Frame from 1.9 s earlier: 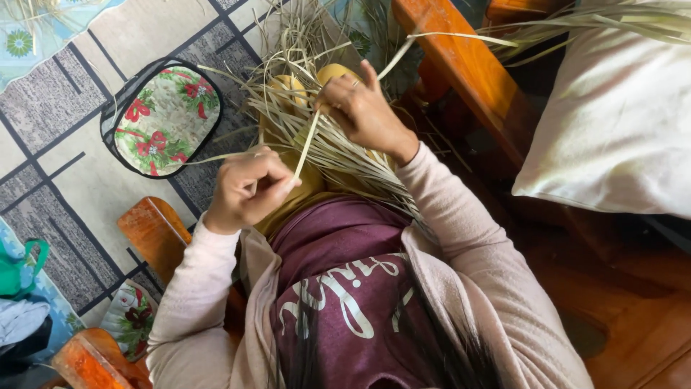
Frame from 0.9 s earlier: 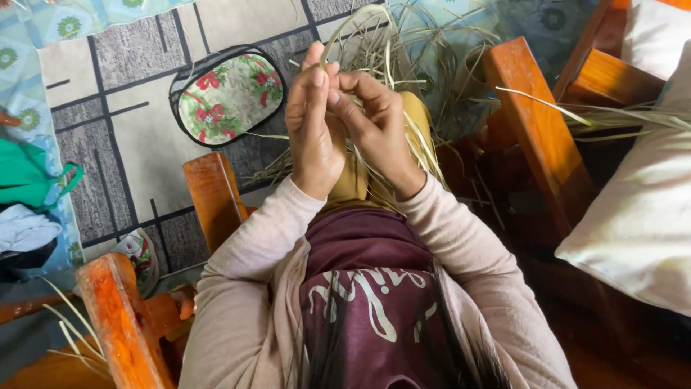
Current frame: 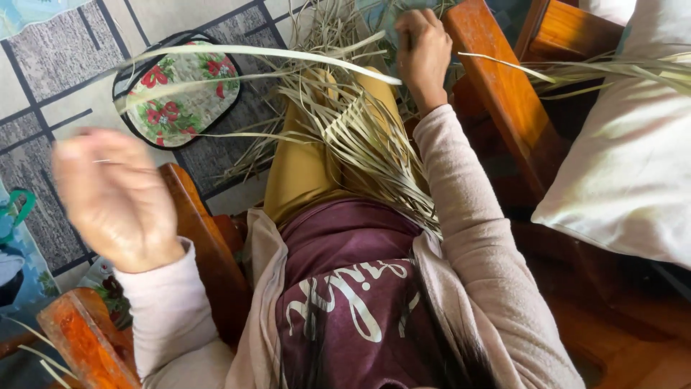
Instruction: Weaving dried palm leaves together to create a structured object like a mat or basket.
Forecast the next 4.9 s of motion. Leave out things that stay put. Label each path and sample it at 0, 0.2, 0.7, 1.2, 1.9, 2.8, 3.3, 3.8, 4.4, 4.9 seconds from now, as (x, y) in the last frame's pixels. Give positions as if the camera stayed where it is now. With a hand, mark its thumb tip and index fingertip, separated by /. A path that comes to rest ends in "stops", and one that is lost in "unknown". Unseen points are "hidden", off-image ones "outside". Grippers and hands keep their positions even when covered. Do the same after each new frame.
partly woven palm leaf piece: (345, 121) (343, 124) (350, 120) (353, 124) (360, 129) (366, 133) stops
left hand: (83, 153)/(66, 151) (130, 99)/(143, 118) (343, 110)/(341, 114) (341, 120)/(338, 126) (352, 128)/(345, 137) (355, 125)/(353, 132) (366, 125)/(361, 124) (352, 124)/(350, 121) (355, 117)/(351, 121) (358, 123)/(356, 121)
right hand: (414, 27)/(400, 32) (420, 34)/(410, 35) (359, 106)/(358, 98) (357, 110)/(366, 100) (363, 116)/(373, 105) (371, 120)/(382, 112) (349, 112)/(366, 117) (362, 134)/(363, 125) (367, 141)/(372, 134) (367, 135)/(373, 124)

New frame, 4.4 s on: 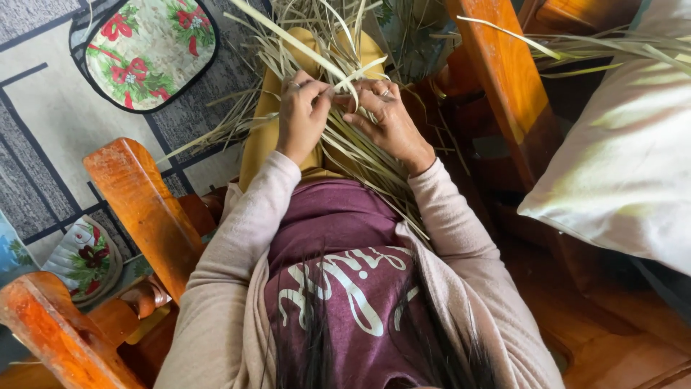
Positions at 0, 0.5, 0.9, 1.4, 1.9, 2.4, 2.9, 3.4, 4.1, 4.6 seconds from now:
partly woven palm leaf piece: (340, 117) (343, 112) (353, 122) (354, 116) (348, 116) (346, 115) (346, 113) (357, 113) (356, 112) (347, 106)
left hand: (332, 88)/(329, 93) (336, 95)/(335, 92) (350, 105)/(341, 105) (356, 99)/(345, 94) (340, 87)/(332, 86) (338, 82)/(332, 83) (336, 82)/(333, 86) (347, 89)/(344, 82) (348, 88)/(343, 90) (338, 68)/(337, 79)
right hand: (344, 118)/(351, 110) (346, 110)/(352, 98) (346, 103)/(364, 113) (328, 80)/(358, 74) (334, 79)/(350, 76) (345, 104)/(350, 101) (346, 97)/(345, 89) (339, 80)/(340, 90) (330, 55)/(340, 65) (349, 88)/(360, 88)

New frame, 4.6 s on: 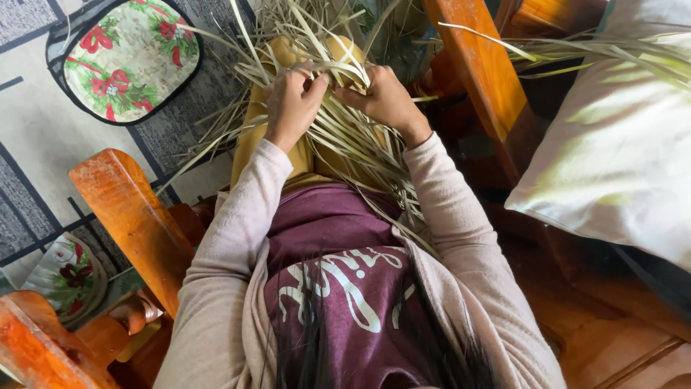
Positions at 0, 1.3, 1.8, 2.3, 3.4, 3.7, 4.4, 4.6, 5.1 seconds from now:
left hand: (326, 74)/(325, 85) (338, 85)/(328, 72) (341, 83)/(334, 86) (321, 83)/(325, 75) (328, 88)/(324, 69) (328, 81)/(322, 64) (328, 75)/(317, 68) (317, 74)/(307, 62) (327, 72)/(326, 65)
right hand: (338, 92)/(349, 93) (323, 72)/(321, 68) (320, 56)/(322, 62) (343, 90)/(331, 65) (341, 79)/(351, 84) (350, 89)/(360, 91) (327, 70)/(336, 58) (337, 65)/(348, 64) (343, 74)/(342, 70)

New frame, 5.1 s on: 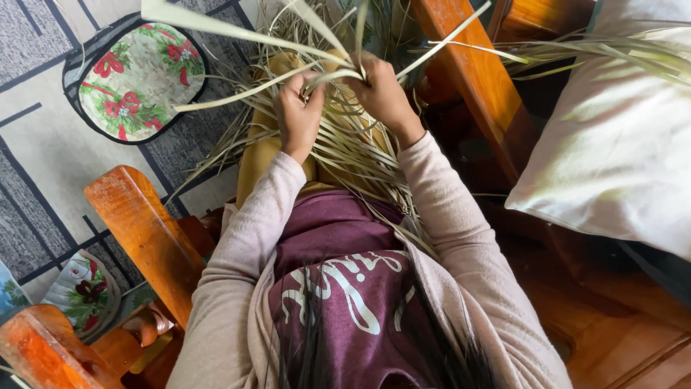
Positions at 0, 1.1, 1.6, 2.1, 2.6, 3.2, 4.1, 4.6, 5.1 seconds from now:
partly woven palm leaf piece: (338, 117) (334, 121) (326, 124) (331, 122) (339, 120) (323, 104) (313, 92) (317, 92) (325, 93)
left hand: (323, 82)/(322, 76) (322, 82)/(322, 76) (322, 78)/(322, 77) (186, 16)/(221, 34) (333, 88)/(337, 55) (270, 29)/(278, 31) (305, 56)/(301, 62) (274, 41)/(282, 50) outside
right hand: (339, 83)/(338, 79) (396, 47)/outside (319, 119)/(342, 66) (354, 132)/(362, 113) (347, 129)/(369, 97) (353, 153)/(381, 113) (307, 55)/(309, 50) (312, 56)/(313, 57) (327, 48)/(333, 29)

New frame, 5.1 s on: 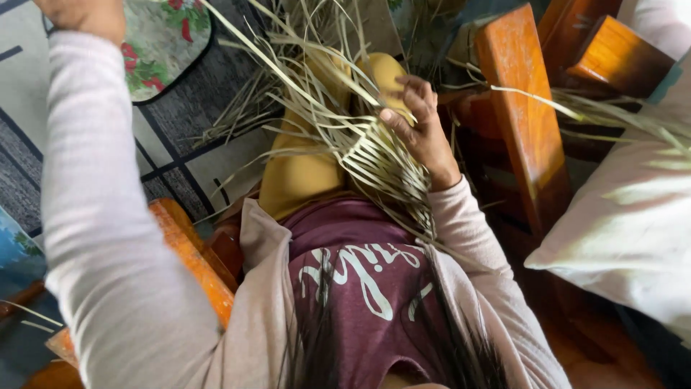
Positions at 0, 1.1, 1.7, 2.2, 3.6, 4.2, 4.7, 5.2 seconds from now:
partly woven palm leaf piece: (369, 149) (376, 145) (358, 155) (355, 153) (349, 162) (350, 169) (351, 164) (349, 179)
left hand: (165, 4)/outside (372, 115)/(363, 124) (329, 151)/(327, 156) (320, 167)/(303, 150) (325, 161)/(329, 160) (332, 162)/(332, 166) (335, 165)/(332, 167) (343, 169)/(333, 171)
right hand: (382, 117)/(389, 92) (395, 195)/(397, 188) (391, 200)/(392, 195) (388, 198)/(388, 183) (335, 196)/(334, 198) (352, 173)/(350, 174) (339, 180)/(343, 179) (318, 158)/(324, 160)

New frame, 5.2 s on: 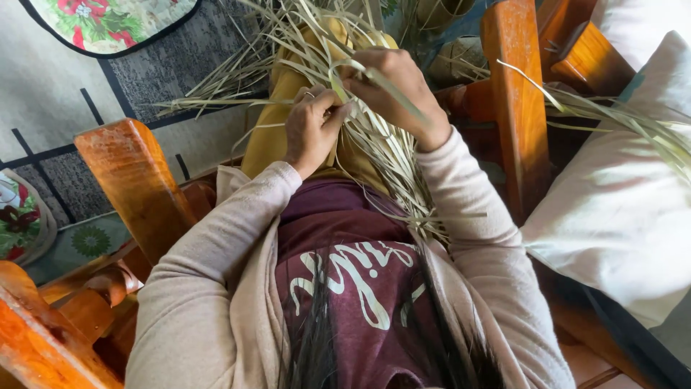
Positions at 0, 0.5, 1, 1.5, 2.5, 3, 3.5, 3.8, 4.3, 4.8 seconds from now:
partly woven palm leaf piece: (365, 113) (365, 115) (359, 95) (356, 101) (361, 111) (365, 110) (360, 104) (368, 117) (361, 115) (356, 111)
left hand: (358, 105)/(343, 111) (358, 103)/(341, 110) (341, 98)/(342, 101) (337, 96)/(336, 98) (349, 96)/(348, 95) (347, 93)/(345, 100) (350, 98)/(349, 100) (358, 107)/(350, 99) (353, 102)/(339, 110) (345, 88)/(341, 94)
right hand: (340, 78)/(345, 83) (340, 78)/(356, 81) (344, 119)/(350, 114) (358, 119)/(361, 110) (343, 82)/(354, 86) (365, 87)/(374, 84) (354, 102)/(367, 115) (346, 84)/(350, 90) (335, 76)/(353, 79) (349, 120)/(347, 110)

